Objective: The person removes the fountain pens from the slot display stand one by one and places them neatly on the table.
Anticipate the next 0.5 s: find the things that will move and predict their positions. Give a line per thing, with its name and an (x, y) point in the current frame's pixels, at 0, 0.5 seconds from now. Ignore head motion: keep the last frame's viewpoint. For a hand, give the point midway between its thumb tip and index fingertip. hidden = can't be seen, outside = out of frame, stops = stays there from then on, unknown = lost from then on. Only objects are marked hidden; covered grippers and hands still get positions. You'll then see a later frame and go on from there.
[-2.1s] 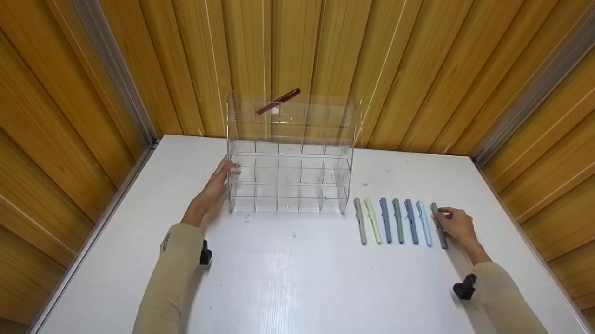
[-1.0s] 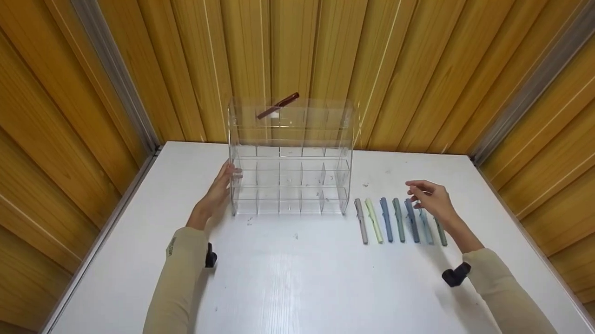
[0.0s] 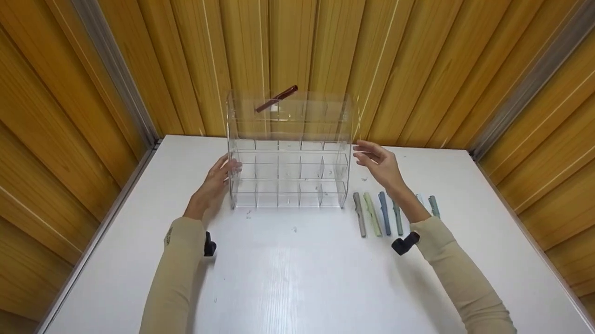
right hand: (362, 152) (334, 125)

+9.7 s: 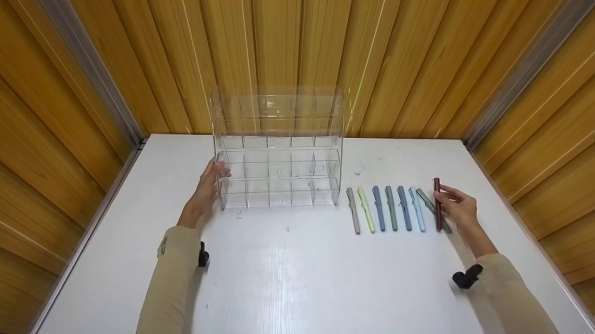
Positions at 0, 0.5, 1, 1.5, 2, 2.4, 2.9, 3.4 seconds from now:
dark red fountain pen: (438, 204) (450, 205) (445, 213) stops
right hand: (440, 192) (450, 195) (444, 201) (444, 201) (442, 198) (443, 199) (451, 202) (444, 215)

